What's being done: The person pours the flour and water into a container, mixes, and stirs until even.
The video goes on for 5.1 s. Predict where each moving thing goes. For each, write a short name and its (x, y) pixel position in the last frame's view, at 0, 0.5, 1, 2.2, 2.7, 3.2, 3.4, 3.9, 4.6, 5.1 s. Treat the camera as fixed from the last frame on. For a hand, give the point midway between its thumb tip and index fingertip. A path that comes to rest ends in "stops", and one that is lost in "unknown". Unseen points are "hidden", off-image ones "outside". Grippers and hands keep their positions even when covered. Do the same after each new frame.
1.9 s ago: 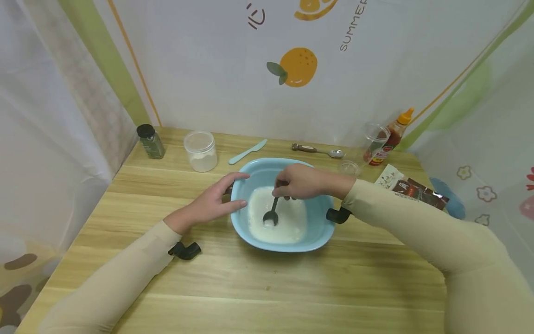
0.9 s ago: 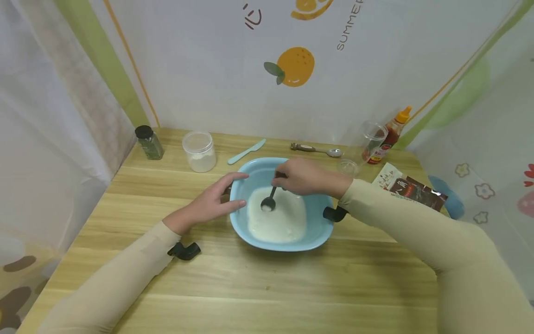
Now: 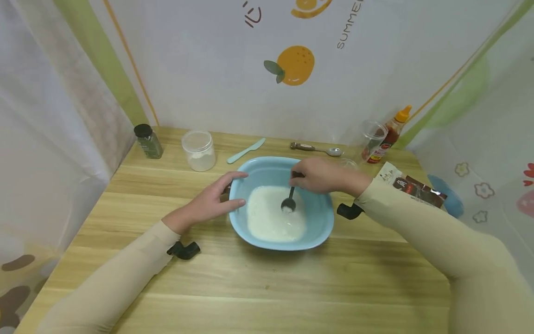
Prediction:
dark metal spoon: (291, 195) (291, 191) (296, 202) (289, 205) (283, 210) (267, 217) (264, 198) (276, 185) (272, 197) (279, 195)
right hand: (293, 183) (293, 186) (291, 194) (287, 198) (277, 199) (265, 202) (266, 189) (273, 180) (275, 182) (283, 183)

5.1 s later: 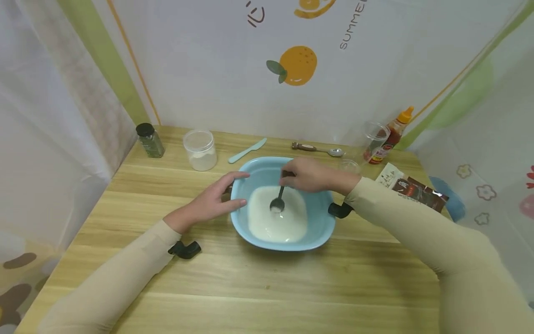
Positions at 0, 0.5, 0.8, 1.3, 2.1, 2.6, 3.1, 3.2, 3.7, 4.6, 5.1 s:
dark metal spoon: (280, 195) (292, 191) (285, 209) (279, 201) (265, 204) (264, 196) (271, 197) (273, 185) (270, 184) (282, 199) (283, 206)
right hand: (284, 184) (293, 185) (288, 195) (282, 193) (269, 191) (267, 185) (273, 185) (276, 179) (273, 177) (280, 186) (283, 191)

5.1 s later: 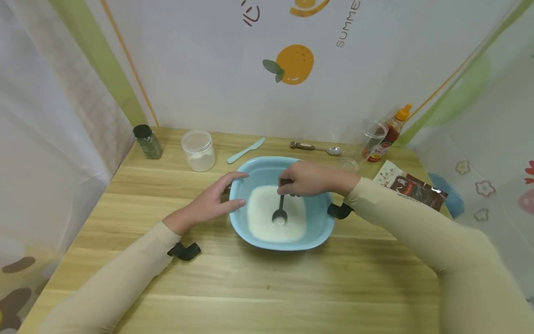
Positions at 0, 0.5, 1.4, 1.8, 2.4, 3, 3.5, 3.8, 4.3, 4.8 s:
dark metal spoon: (281, 205) (276, 200) (289, 197) (286, 199) (280, 215) (264, 194) (269, 187) (267, 199) (261, 185) (266, 180)
right hand: (281, 190) (279, 190) (286, 190) (285, 193) (276, 200) (267, 186) (270, 181) (268, 186) (265, 177) (269, 173)

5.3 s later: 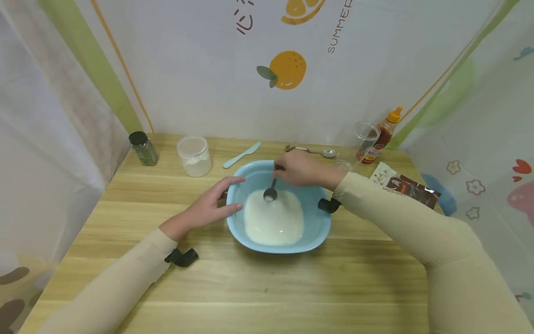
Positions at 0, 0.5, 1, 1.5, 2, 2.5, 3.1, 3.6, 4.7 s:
dark metal spoon: (273, 186) (286, 185) (289, 196) (286, 196) (284, 201) (276, 207) (271, 209) (279, 210) (287, 193)
right hand: (275, 178) (285, 178) (286, 189) (284, 188) (282, 189) (276, 193) (270, 196) (277, 195) (284, 182)

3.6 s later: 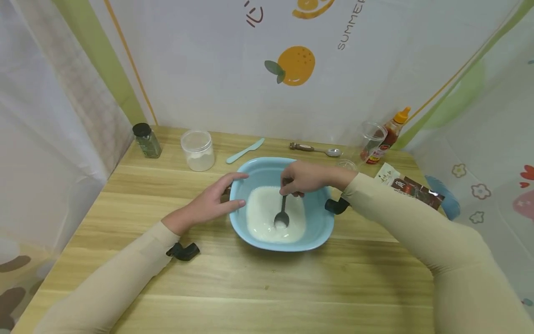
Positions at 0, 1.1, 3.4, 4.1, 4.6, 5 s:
dark metal spoon: (283, 208) (292, 191) (284, 194) (262, 187) (263, 185) (291, 179)
right hand: (282, 192) (289, 180) (279, 183) (266, 177) (266, 176) (295, 172)

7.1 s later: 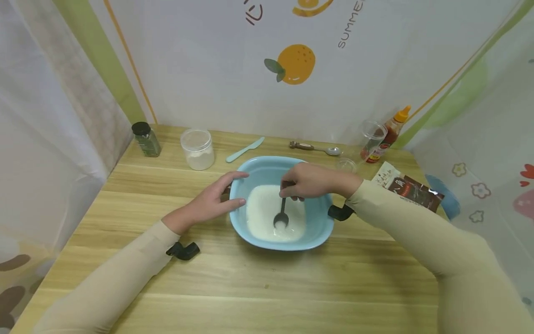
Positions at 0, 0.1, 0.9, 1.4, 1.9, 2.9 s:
dark metal spoon: (283, 208) (280, 197) (269, 205) (269, 193) (269, 189) (279, 183)
right hand: (284, 194) (284, 189) (273, 190) (274, 181) (274, 181) (280, 179)

